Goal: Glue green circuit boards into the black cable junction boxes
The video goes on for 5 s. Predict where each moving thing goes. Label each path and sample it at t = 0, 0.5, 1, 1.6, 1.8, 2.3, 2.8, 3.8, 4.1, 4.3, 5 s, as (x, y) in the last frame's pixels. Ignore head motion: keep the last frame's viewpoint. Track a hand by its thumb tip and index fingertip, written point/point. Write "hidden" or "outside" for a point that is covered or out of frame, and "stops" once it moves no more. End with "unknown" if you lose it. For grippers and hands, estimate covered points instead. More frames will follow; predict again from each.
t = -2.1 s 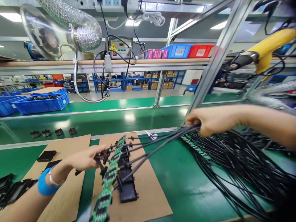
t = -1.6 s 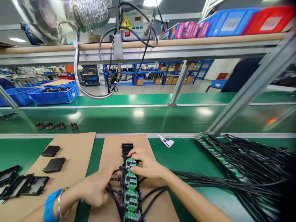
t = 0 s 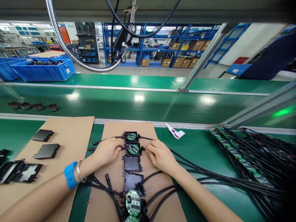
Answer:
round green circuit board with black cables: (133, 202) (134, 208) (134, 166) (132, 164) stops
round green circuit board with black cables: (132, 220) (132, 220) (132, 220) outside outside (134, 189) (131, 184) (126, 185) stops
round green circuit board with black cables: hidden hidden hidden hidden hidden hidden hidden outside (128, 218) (122, 221) (124, 213)
left hand: (119, 147)/(122, 147) (119, 201)/(118, 199) (120, 162)/(119, 164) outside/(121, 221) (117, 206)/(119, 208) (114, 183)/(115, 188) (111, 182)/(111, 185) (97, 221)/outside (86, 214)/(88, 217) (78, 212)/(82, 213) (84, 209)/(88, 207)
right hand: (148, 149)/(147, 153) (135, 216)/(134, 207) (151, 161)/(151, 167) outside (143, 220)/(139, 208) (174, 180)/(164, 177) (160, 174)/(158, 177) (168, 189)/(157, 182) (166, 196)/(157, 188) (167, 213)/(157, 206) (166, 211)/(160, 210)

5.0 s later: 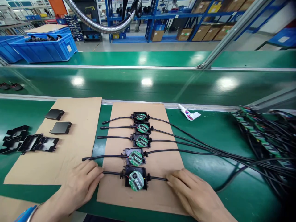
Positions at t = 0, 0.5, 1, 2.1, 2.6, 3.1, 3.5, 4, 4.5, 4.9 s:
white glue tube: (189, 114) (189, 114) (187, 111) (150, 132) (143, 126) (140, 124) (141, 123) (144, 124) (149, 125) (147, 121)
left hand: (100, 174)/(103, 173) (113, 156)/(118, 157) (133, 141)/(136, 143) (149, 133)/(145, 143) (146, 123)/(145, 131) (145, 125)/(144, 128) (146, 124)/(144, 131) (147, 127)/(145, 125) (150, 131)/(151, 130) (150, 124)/(150, 122)
right hand: (175, 181)/(168, 180) (166, 158)/(161, 156) (183, 108)/(189, 111) (154, 134)/(151, 146) (158, 138)/(148, 128) (148, 140)/(147, 130) (153, 139)/(148, 145) (151, 133)/(150, 130) (149, 136)/(155, 128) (148, 126)/(145, 124)

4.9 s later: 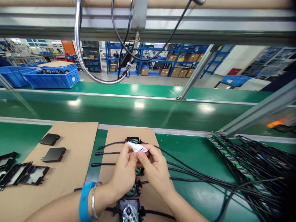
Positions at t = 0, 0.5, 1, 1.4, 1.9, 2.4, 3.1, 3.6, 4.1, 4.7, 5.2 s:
white glue tube: (137, 147) (137, 121) (134, 125) (137, 134) (133, 138) (133, 138) (135, 138) (137, 139) (138, 137) (141, 140) (133, 150)
left hand: (140, 150)/(140, 149) (139, 123)/(137, 125) (135, 127)/(138, 127) (131, 164)/(138, 164) (132, 165)/(135, 155) (132, 164)/(135, 153) (131, 163)/(136, 150) (131, 162)/(136, 150) (131, 162)/(136, 150) (133, 166)/(136, 159) (131, 181)/(138, 165)
right hand: (138, 152)/(136, 150) (134, 125)/(136, 121) (133, 126)/(133, 123) (136, 135)/(136, 135) (133, 139)/(133, 139) (134, 139)/(134, 139) (135, 138)/(136, 139) (138, 139)/(139, 141) (139, 135)/(140, 138) (139, 139)/(141, 140) (134, 146)/(137, 151)

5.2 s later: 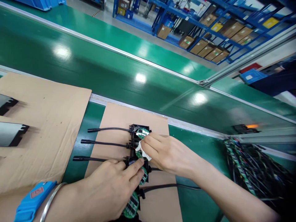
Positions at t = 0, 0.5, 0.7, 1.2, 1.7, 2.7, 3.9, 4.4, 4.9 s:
white glue tube: (143, 151) (153, 161) (156, 161) (152, 152) (145, 178) (154, 182) (163, 164) (135, 209) (124, 216)
left hand: (131, 193)/(144, 170) (128, 190)/(144, 169) (127, 189)/(143, 170) (126, 190)/(142, 172) outside/(140, 201) outside/(141, 199) outside/(138, 206) outside outside
right hand: (147, 148)/(147, 153) (156, 158)/(155, 163) (159, 157)/(159, 164) (156, 149)/(155, 154) (149, 176)/(148, 178) (158, 180)/(157, 187) (160, 171)/(158, 169) (139, 212)/(133, 204) (129, 217)/(128, 213)

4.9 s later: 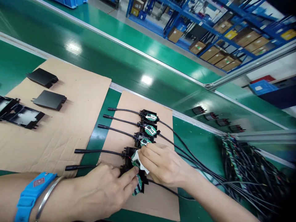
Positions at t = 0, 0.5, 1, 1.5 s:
white glue tube: (140, 162) (148, 168) (152, 166) (147, 161)
right hand: (145, 159)/(142, 162) (153, 167)/(152, 172) (158, 166)/(155, 170) (151, 161)/(148, 162)

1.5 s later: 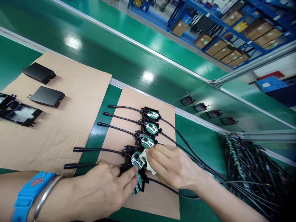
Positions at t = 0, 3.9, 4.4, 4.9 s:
white glue tube: (148, 161) hidden hidden (148, 197)

